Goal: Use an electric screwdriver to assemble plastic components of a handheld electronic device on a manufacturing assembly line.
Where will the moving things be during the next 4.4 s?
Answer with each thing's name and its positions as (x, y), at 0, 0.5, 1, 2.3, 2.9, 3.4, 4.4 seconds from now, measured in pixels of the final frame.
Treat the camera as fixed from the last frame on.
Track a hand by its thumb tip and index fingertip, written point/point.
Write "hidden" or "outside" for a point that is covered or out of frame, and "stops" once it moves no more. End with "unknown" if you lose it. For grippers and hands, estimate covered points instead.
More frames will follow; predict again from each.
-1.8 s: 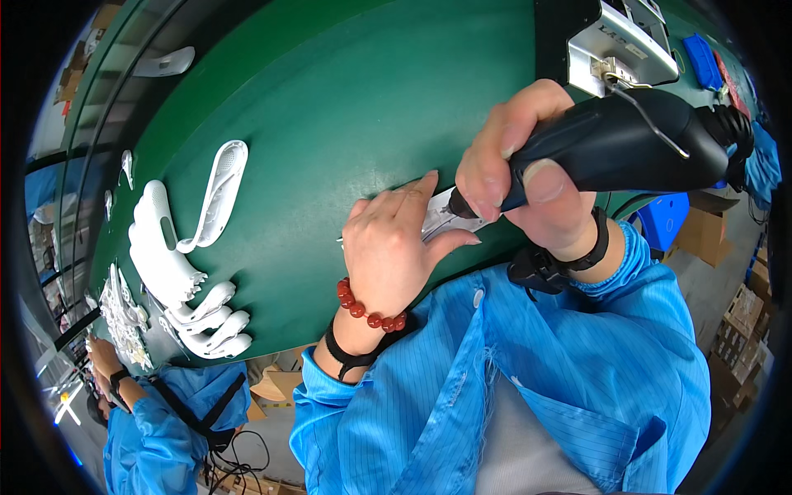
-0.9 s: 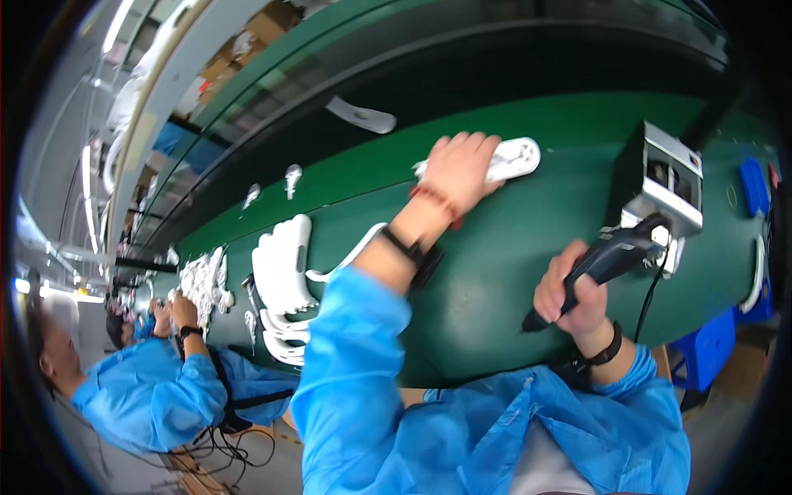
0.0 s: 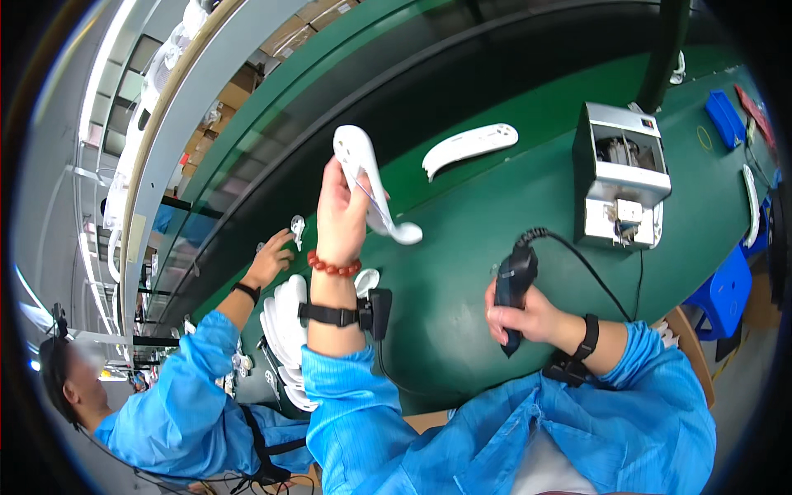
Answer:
black electric screwdriver: (512, 295) (704, 242) (696, 208) (673, 197) (653, 222) (632, 210) (587, 265)
silver screw feeder box: (621, 173) (621, 173) (621, 173) (609, 182) (571, 197) (569, 207) (569, 207)
white shell with speaker: (368, 186) (497, 355) (492, 336) (519, 319) (519, 319) (493, 330) (518, 325)
left hand: (367, 174)/(362, 153) (494, 365)/(501, 335) (489, 337)/(485, 315) (573, 191)/(557, 169) (545, 189)/(531, 165) (497, 353)/(470, 316) (520, 347)/(501, 306)
right hand: (489, 315)/(494, 313) (699, 234)/(685, 225) (670, 195)/(660, 184) (667, 174)/(655, 173) (649, 196)/(634, 195) (626, 219)/(606, 192) (571, 279)/(559, 254)

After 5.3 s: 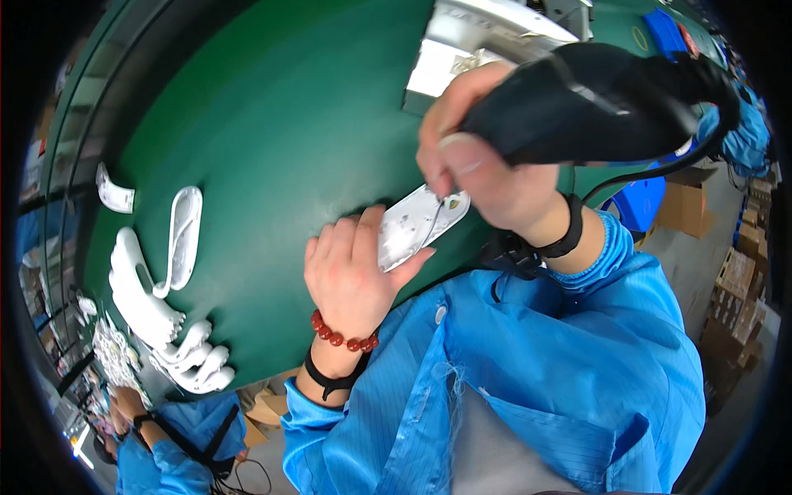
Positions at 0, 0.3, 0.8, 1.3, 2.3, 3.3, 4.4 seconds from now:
black electric screwdriver: (575, 111) (697, 152) (667, 87) (623, 156) (613, 227) (619, 353) (516, 300)
white shell with speaker: (412, 226) (407, 226) (406, 224) (407, 213) (401, 238) (394, 257) (365, 278)
left hand: (420, 254)/(378, 213) (410, 257)/(373, 212) (390, 258)/(365, 204) (432, 238)/(429, 215) (411, 267)/(387, 203) (399, 273)/(381, 222) (405, 282)/(349, 224)
right hand: (442, 149)/(447, 121) (706, 135)/(682, 118) (667, 62)/(648, 54) (696, 116)/(623, 87) (589, 243)/(537, 187) (608, 394)/(607, 302) (379, 300)/(381, 265)

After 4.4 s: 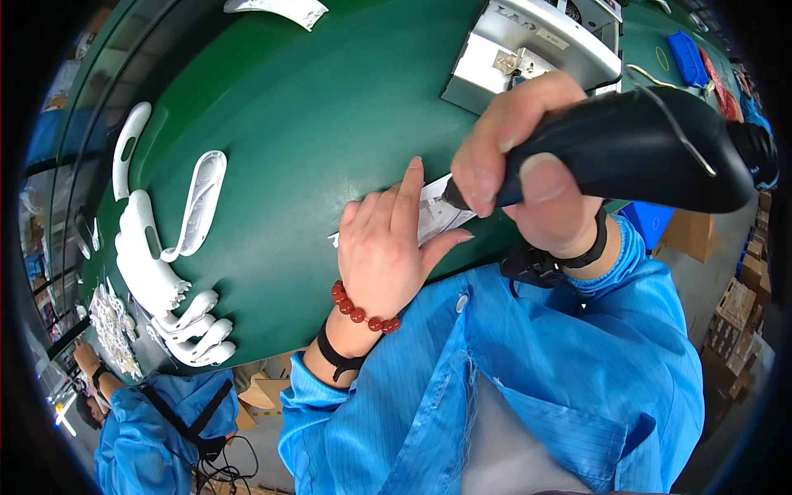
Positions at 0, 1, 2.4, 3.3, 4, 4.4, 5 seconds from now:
black electric screwdriver: (613, 148) (609, 165) (713, 119) (714, 196) (705, 180) (699, 152) (541, 267)
white shell with speaker: (433, 210) (428, 209) (290, 0) (290, 0) (290, 0) (290, 0) hidden
white shell with speaker: (278, 7) (278, 7) (388, 267) (373, 265) stops
left hand: (458, 237)/(415, 166) (428, 225)/(406, 174) (345, 279)/(343, 248) (394, 274)/(358, 223) (391, 274)/(355, 226) stops
right hand: (501, 158)/(492, 142) (500, 211)/(497, 146) (683, 86)/(652, 54) (637, 115)/(600, 87) (664, 118)/(607, 82) (640, 73)/(587, 68) (510, 275)/(452, 196)

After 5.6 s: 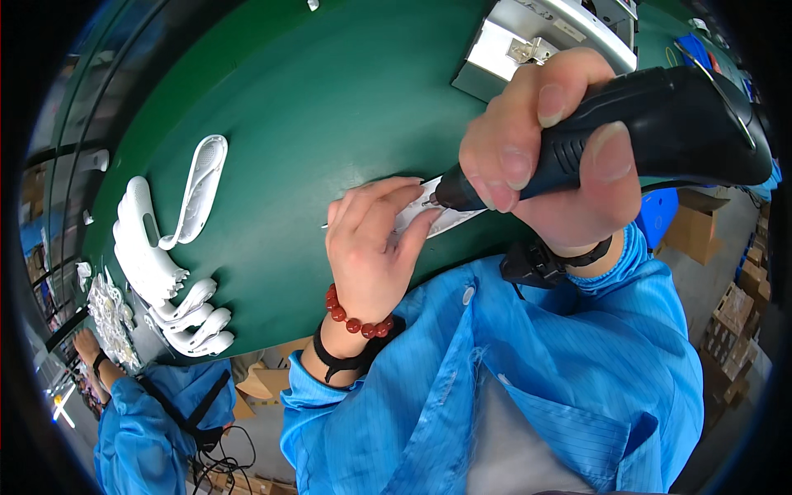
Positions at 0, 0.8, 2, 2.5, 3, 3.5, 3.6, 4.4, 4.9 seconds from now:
black electric screwdriver: (613, 134) (613, 119) (618, 161) (722, 112) (695, 55) (678, 61) (689, 60) (642, 177) (645, 158)
white shell with speaker: (423, 210) (423, 210) (431, 206) (445, 174) stops
white slotted shell with wire: (313, 5) (313, 5) (313, 5) (313, 5) outside outside outside (314, 57) (321, 125)
left hand: (434, 220)/(416, 192) (421, 209)/(420, 200) (445, 226)/(426, 176) (420, 134)/(426, 76) outside outside (346, 5)/outside (237, 116)/(264, 107) (318, 218)/(308, 180)
right hand: (626, 148)/(535, 99) (619, 139)/(530, 90) (486, 200)/(485, 134) (760, 147)/(721, 90) (691, 53)/(643, 20) (590, 28)/(591, 25) (605, 25)/(598, 24) (617, 199)/(601, 136) (638, 167)/(618, 114)

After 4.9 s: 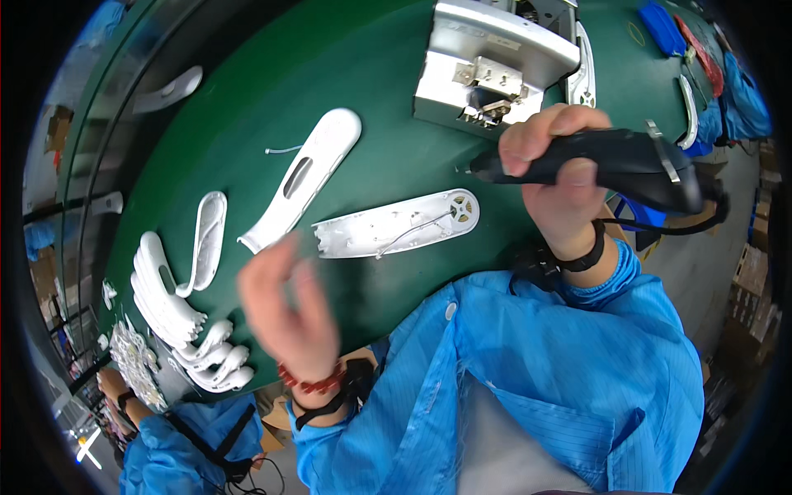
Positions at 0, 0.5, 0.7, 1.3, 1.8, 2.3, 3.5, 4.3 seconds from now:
black electric screwdriver: (594, 161) (609, 174) (616, 182) (607, 210) (593, 172) (575, 134) (632, 46) (585, 163)
white shell with speaker: (396, 228) (393, 225) (391, 225) (417, 222) (419, 223) (419, 220) (419, 211) (412, 208)
left hand: (306, 264)/(291, 234) (433, 227)/(432, 217) (431, 230)/(432, 219) (429, 252)/(414, 191) (431, 248)/(414, 193) (433, 241)/(411, 193) (434, 241)/(399, 188) (431, 234)/(398, 182)

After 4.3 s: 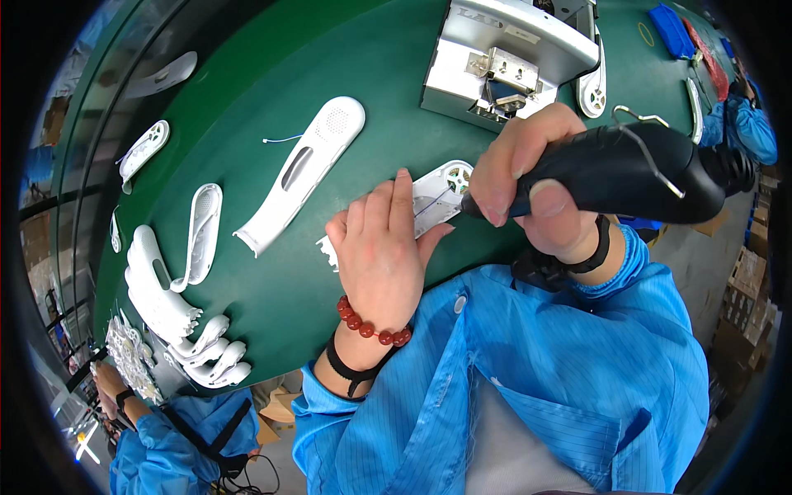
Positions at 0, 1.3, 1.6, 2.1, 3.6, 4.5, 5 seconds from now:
black electric screwdriver: (606, 171) (423, 224) (416, 204) (408, 205) (513, 206) hidden hidden
white shell with speaker: (421, 204) outside outside outside outside hidden hidden
white slotted shell with wire: (299, 171) (299, 171) (299, 171) (299, 171) (251, 177) (266, 320) (231, 401)
white slotted shell: hidden outside outside (190, 5) (231, 222) (219, 411) (210, 414)
white shell with speaker: (145, 151) (145, 151) (145, 151) (145, 151) (294, 200) (275, 375) (231, 407)
curved white plastic shell: hidden hidden hidden hidden (122, 172) (154, 118) (186, 267)
left hand: (436, 229)/(404, 176) outside outside (203, 47)/(198, 39) (290, 215)/(259, 191) (302, 351)/(256, 317) (235, 399)/(225, 384)
right hand: (520, 191)/(518, 160) (398, 282)/(400, 265) (389, 273)/(387, 259) (390, 251)/(384, 242) (507, 207)/(507, 210) (178, 95)/(154, 85) (205, 256)/(175, 243)

